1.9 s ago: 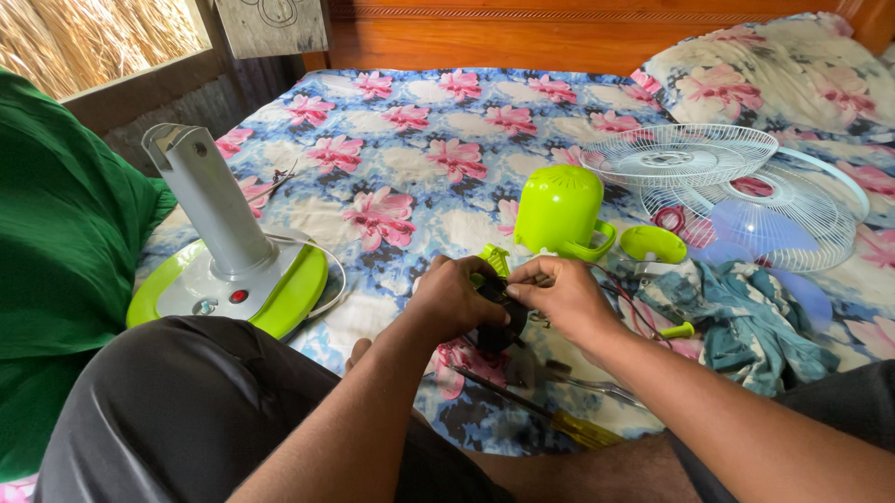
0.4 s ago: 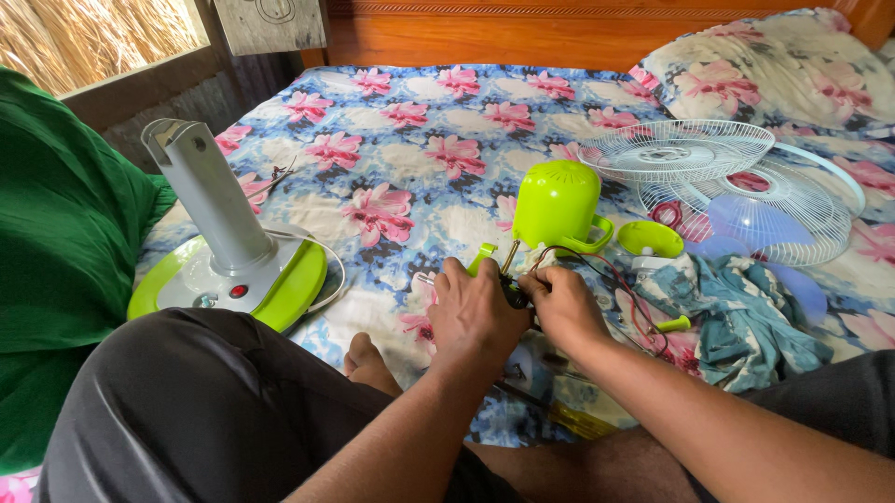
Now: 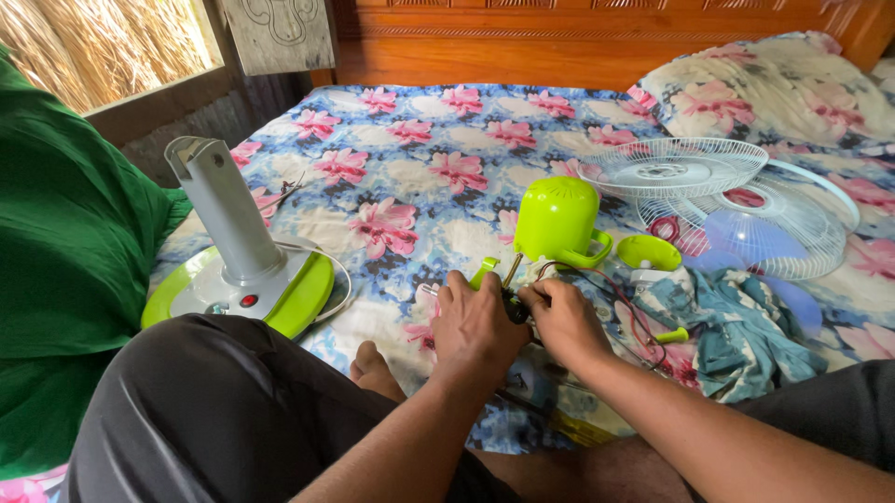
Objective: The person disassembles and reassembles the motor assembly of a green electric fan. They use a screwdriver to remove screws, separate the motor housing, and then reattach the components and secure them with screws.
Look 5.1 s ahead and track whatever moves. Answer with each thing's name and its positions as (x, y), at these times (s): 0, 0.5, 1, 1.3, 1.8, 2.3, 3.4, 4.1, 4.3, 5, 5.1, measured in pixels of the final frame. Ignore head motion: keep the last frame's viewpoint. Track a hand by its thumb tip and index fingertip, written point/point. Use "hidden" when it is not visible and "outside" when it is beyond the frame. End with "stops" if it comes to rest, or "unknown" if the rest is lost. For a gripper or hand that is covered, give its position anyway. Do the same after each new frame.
black fan motor with green bracket and wires: (509, 300) (446, 288) (442, 295) (445, 298) (446, 301) (446, 300) (454, 299) stops
yellow-handled screwdriver: (557, 421) (544, 414) (633, 345) (607, 331) (549, 316) (547, 319) (565, 324) (569, 329) (559, 343) (564, 327) (553, 357)
left hand: (520, 329)/(492, 289) (462, 295)/(430, 267) (460, 294)/(422, 270) (462, 296)/(426, 271) (464, 306)/(430, 273) (468, 306)/(432, 273) (471, 311)/(447, 278) (473, 314)/(448, 279) (472, 312)/(447, 279) (469, 319)/(451, 281) (468, 322)/(454, 280)
right hand: (524, 286)/(532, 296) (551, 440)/(555, 402) (590, 324)/(575, 317) (577, 334)/(559, 295) (560, 344)/(534, 299) (560, 347)/(534, 305) (570, 338)/(575, 335) (569, 339)/(581, 333) (559, 335)/(564, 347) (559, 341)/(555, 319) (557, 340)/(550, 343)

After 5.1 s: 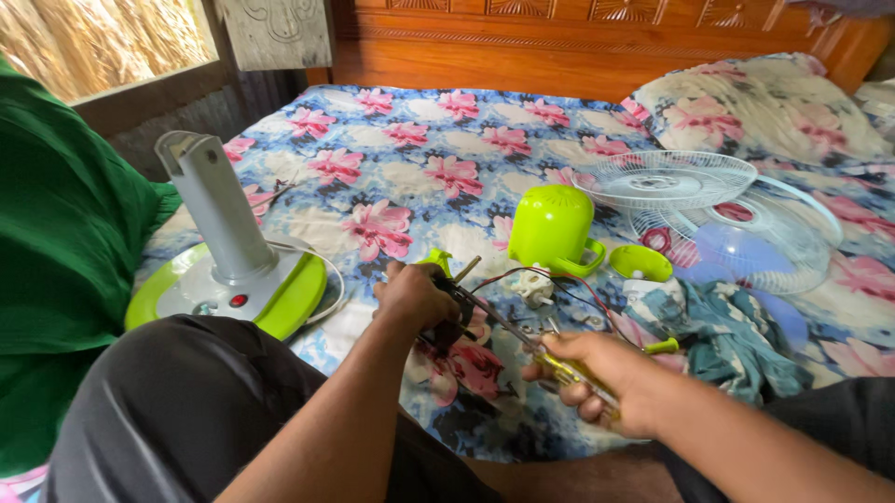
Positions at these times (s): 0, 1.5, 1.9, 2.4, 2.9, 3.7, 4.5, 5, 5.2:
yellow-handled screwdriver: (543, 355) (536, 347) (543, 333) (548, 338) (547, 331) (539, 348) (544, 335) (539, 348) (532, 350)
right hand: (546, 339)/(539, 341) (545, 337)/(538, 346) (543, 350)/(533, 327) (545, 354)/(536, 344) (546, 351)/(541, 345) (542, 325)/(530, 354) (544, 339)/(550, 327) (551, 336)/(546, 361) (544, 335)/(537, 363)

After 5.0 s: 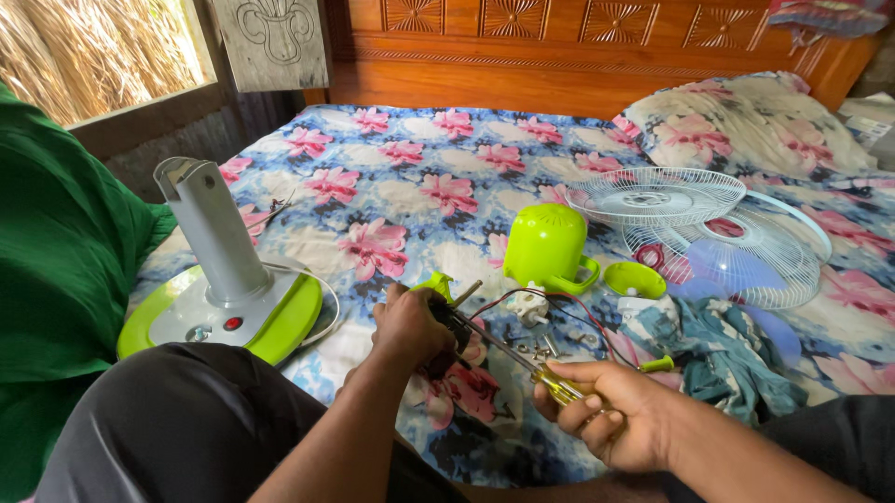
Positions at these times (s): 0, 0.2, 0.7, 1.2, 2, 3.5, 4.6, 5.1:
yellow-handled screwdriver: (543, 376) (535, 378) (544, 357) (541, 374) (539, 360) (538, 369) (540, 367) (534, 376)
right hand: (554, 363)/(549, 390) (547, 363)/(540, 392) (559, 379)/(556, 347) (560, 362)/(553, 378) (553, 377)/(558, 355) (545, 371)/(549, 369) (540, 384)/(529, 353) (537, 395)/(533, 368)

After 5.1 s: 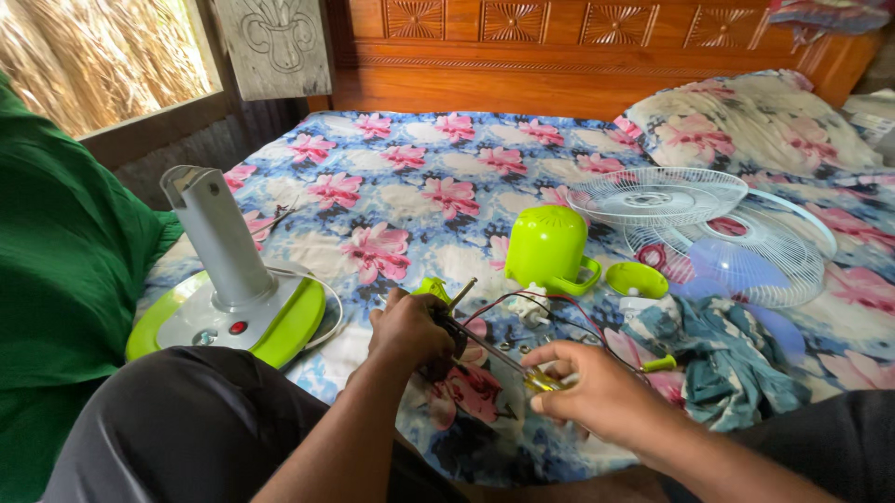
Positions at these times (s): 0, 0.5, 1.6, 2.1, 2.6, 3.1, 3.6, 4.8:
yellow-handled screwdriver: (531, 376) (534, 365) (530, 348) (539, 342) (539, 345) (540, 360) (536, 362) (531, 360)
right hand: (534, 395)/(531, 368) (540, 392)/(535, 345) (544, 368)/(544, 358) (548, 342)/(542, 327) (557, 350)/(556, 350) (562, 356)/(558, 373) (553, 344)/(554, 368) (548, 348)/(547, 358)

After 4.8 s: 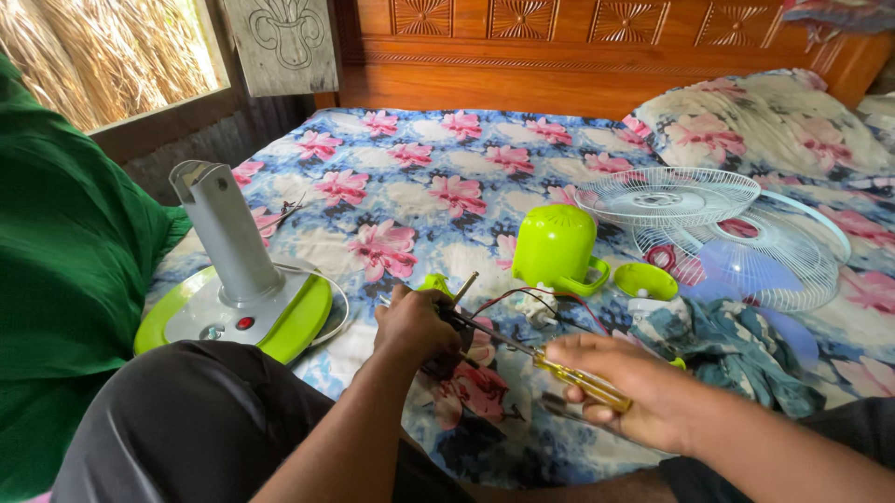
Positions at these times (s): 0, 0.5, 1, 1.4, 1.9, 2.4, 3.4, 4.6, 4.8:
black fan motor with green bracket and wires: (445, 327) (448, 327) (446, 328) (448, 328) (449, 330) (447, 325) (454, 250) (430, 254) (431, 255)
yellow-handled screwdriver: (543, 361) (543, 367) (537, 368) (543, 378) (539, 373) (542, 370) (588, 407) (597, 402) (619, 396)
left hand: (455, 350)/(451, 303) (461, 349)/(456, 307) (458, 350)/(452, 306) (458, 349)/(457, 304) (460, 349)/(458, 307) (459, 347)/(457, 307) (416, 239)/(435, 238) (390, 241)/(413, 236) (389, 241)/(414, 235)
right hand: (560, 349)/(558, 359) (547, 355)/(546, 378) (540, 353)/(539, 382) (537, 362)/(533, 374) (530, 373)/(528, 370) (543, 349)/(533, 370) (581, 418)/(577, 398) (604, 413)/(580, 389) (625, 404)/(609, 390)

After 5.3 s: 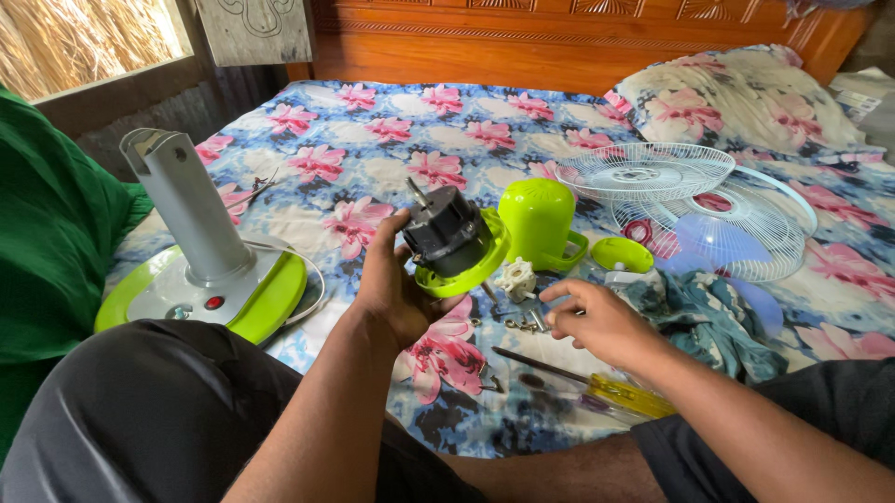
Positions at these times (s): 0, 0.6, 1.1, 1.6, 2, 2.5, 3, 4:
black fan motor with green bracket and wires: (452, 239) (487, 262) (516, 314) (487, 286) (433, 223) (424, 207) (460, 216) (490, 268)
left hand: (402, 212)/(437, 232) (471, 249)/(438, 211) (518, 346)/(506, 235) (496, 318)/(473, 214) (460, 252)/(398, 174) (445, 226)/(351, 169) (446, 217)/(382, 184) (458, 222)/(468, 229)
right hand: (553, 320)/(544, 303) (555, 300)/(547, 290) (553, 283)/(561, 298) (667, 206)/(664, 224) (681, 232)/(689, 246) (490, 392)/(492, 392) (545, 279)/(536, 292) (529, 292)/(521, 276)

